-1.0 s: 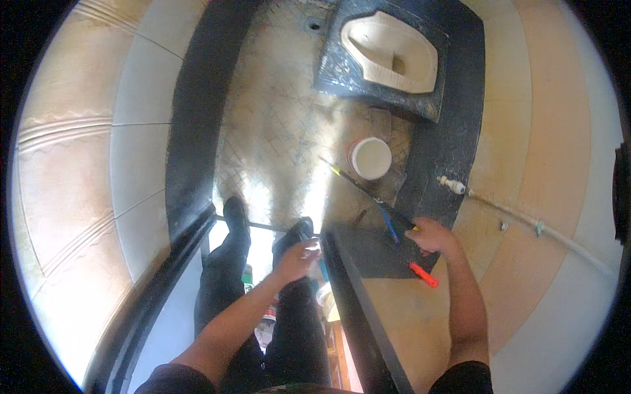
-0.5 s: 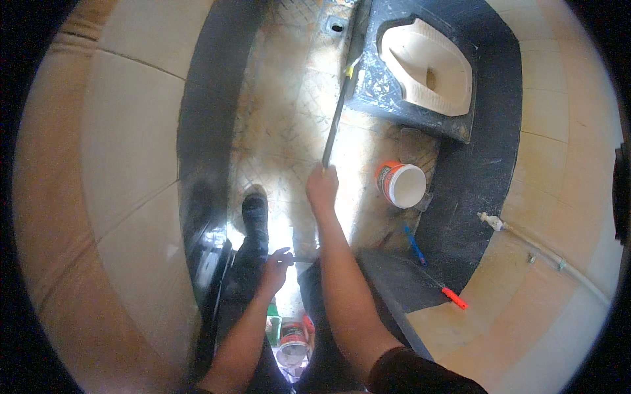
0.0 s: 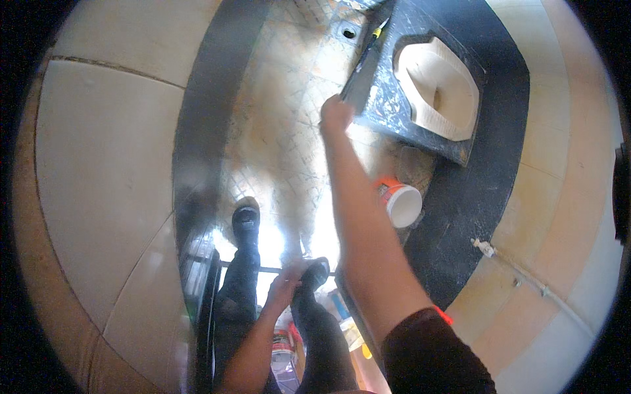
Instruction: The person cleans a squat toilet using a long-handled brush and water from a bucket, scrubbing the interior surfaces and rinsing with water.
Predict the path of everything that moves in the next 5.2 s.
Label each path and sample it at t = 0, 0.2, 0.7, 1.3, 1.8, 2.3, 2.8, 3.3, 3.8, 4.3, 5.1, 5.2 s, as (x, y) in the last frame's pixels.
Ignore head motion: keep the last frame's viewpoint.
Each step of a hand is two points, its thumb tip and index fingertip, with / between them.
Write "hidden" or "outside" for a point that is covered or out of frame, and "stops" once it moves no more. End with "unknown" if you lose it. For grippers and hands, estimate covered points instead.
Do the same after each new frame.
long-handled black and yellow brush: (362, 59) (346, 65) (340, 75) (352, 65) (355, 61) (366, 56) (373, 51) (343, 129) (367, 205) (407, 256) (426, 343) (421, 351)
left hand: (294, 274)/(293, 271) (296, 271)/(296, 268) (303, 266)/(304, 264) (307, 265)/(309, 262) (304, 264)/(306, 262) (306, 262)/(307, 260) (306, 262)/(308, 259) (310, 266)/(310, 265) (316, 277)/(314, 274) (298, 305)/(294, 296) (212, 314)/(204, 291) (238, 343)/(222, 311)
right hand: (332, 97)/(330, 109) (326, 99)/(324, 112) (319, 111)/(319, 122) (329, 86)/(328, 94) (341, 74)/(337, 78) (359, 66)/(354, 69) (367, 62)/(362, 66) (334, 208)/(332, 219) (352, 276)/(350, 279) (376, 313)/(380, 303) (392, 376)/(393, 370) (396, 376)/(392, 368)

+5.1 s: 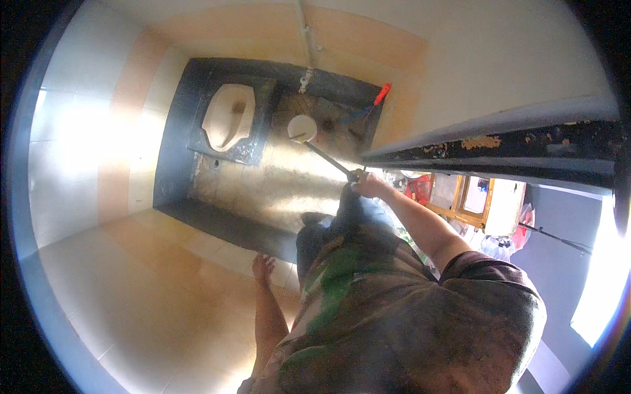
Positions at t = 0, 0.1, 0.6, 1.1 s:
long-handled black and yellow brush: (328, 160) (340, 160) (341, 143) (366, 108)
left hand: (263, 253)/(266, 252) (260, 250)/(263, 250) (305, 260)/(306, 259) (326, 258)/(327, 258)
right hand: (356, 184)/(359, 178) (355, 182)/(358, 179) (355, 129)/(358, 123) (374, 91)/(378, 88)

